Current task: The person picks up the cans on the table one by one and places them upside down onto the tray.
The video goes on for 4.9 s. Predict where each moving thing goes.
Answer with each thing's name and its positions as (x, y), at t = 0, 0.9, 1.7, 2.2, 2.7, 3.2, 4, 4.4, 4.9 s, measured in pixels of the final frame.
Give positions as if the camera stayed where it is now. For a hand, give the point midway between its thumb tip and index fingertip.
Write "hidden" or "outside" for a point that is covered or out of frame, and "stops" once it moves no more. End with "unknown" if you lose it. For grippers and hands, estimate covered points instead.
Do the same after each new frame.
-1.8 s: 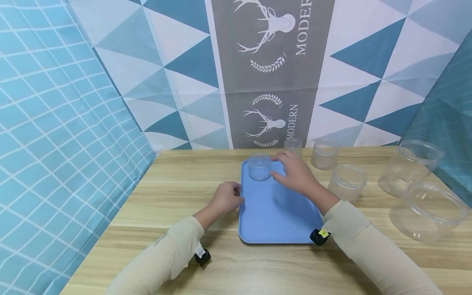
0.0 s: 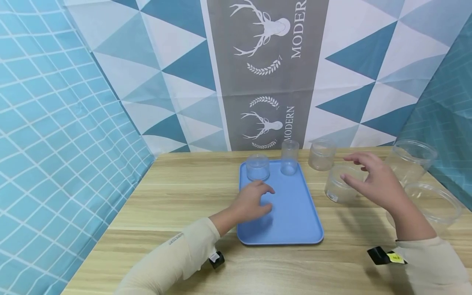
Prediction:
medium clear plastic can with white sticker: (344, 184) (343, 184) (342, 184) (338, 183) (330, 180) (317, 181) (302, 182) (296, 181) (292, 180)
left hand: (269, 200) (292, 215) (301, 208) (300, 192) (293, 178) (289, 174) (285, 174) (283, 173) (279, 173)
right hand: (342, 168) (337, 175) (332, 181) (333, 178) (329, 177) (318, 179) (304, 181) stops

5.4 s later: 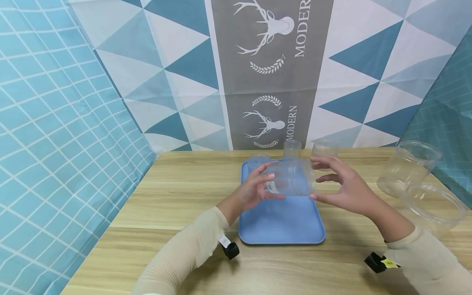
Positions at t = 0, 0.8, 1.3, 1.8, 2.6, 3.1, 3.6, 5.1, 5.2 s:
medium clear plastic can with white sticker: (288, 178) (278, 176) (272, 176) (265, 177) (258, 178) (257, 184) (258, 187) (256, 182) (256, 182)
left hand: (274, 169) (263, 166) (259, 165) (254, 168) (248, 171) (251, 179) (257, 182) stops
right hand: (308, 178) (320, 177) (317, 192) (312, 196) (309, 199) stops

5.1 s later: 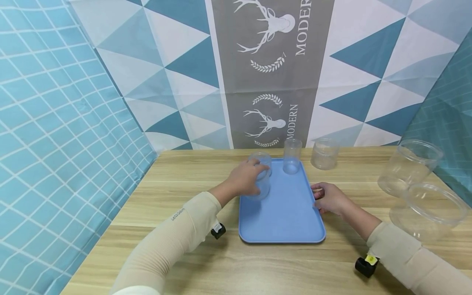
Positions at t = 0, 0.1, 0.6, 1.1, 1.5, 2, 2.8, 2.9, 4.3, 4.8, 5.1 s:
large clear plastic can: (428, 211) (428, 211) (428, 211) (428, 211) (428, 211) (428, 211) (428, 211) (428, 211) (426, 211) (425, 210) (417, 209)
left hand: (260, 179) (260, 179) (266, 176) (280, 181) (286, 185) (295, 185) (308, 199) (310, 200) (337, 211) (343, 210) (344, 207)
right hand: (311, 199) (311, 199) (312, 202) (317, 198) (326, 194) (352, 194) (403, 197) (407, 197) (416, 200) (414, 205) (409, 203)

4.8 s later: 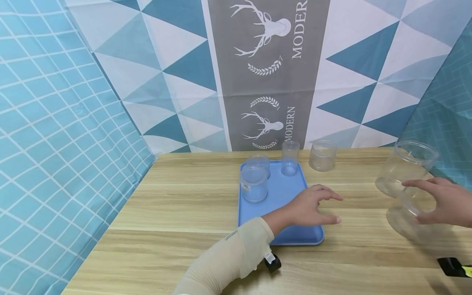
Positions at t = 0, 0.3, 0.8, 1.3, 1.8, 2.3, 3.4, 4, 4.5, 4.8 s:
large clear plastic can: (422, 211) (414, 209) (397, 198) (380, 188) (366, 185) (351, 185) (334, 183) (327, 175) (322, 168) (319, 165)
left hand: (341, 211) (342, 208) (334, 198) (329, 190) (322, 181) (317, 176) (313, 169) (304, 162) (298, 156) (295, 151)
right hand: (412, 206) (407, 204) (395, 192) (388, 183) (374, 181) (359, 185) (344, 188) (352, 182) (360, 170) (345, 181)

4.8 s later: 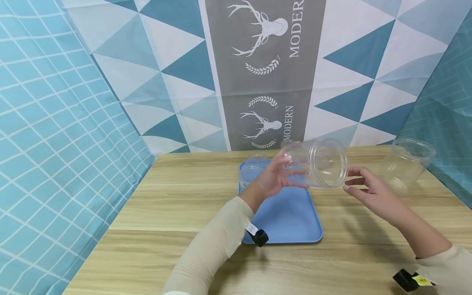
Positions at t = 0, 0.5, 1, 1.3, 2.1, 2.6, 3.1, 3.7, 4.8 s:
large clear plastic can: (316, 163) (311, 159) (305, 158) (300, 157) (296, 157) (295, 165) (291, 172) (289, 176) (287, 180)
left hand: (293, 150) (290, 143) (288, 140) (287, 139) (293, 142) (298, 157) (298, 165) (299, 171) (297, 178)
right hand: (343, 180) (323, 194) (315, 201) (310, 205) stops

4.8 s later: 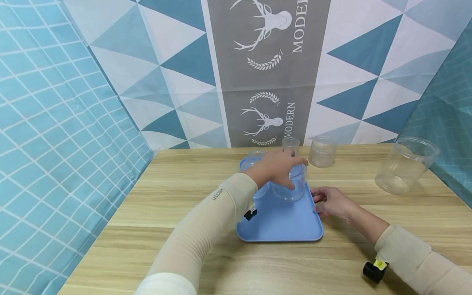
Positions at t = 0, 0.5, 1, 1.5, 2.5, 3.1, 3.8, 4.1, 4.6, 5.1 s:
left hand: (299, 177) (300, 177) (301, 174) (305, 171) (325, 187) (339, 197) (343, 204) (346, 205) (348, 205) (353, 206)
right hand: (310, 204) (309, 204) (309, 204) (315, 198) (340, 185) (355, 181) (369, 171) (374, 167) (387, 158) (399, 151)

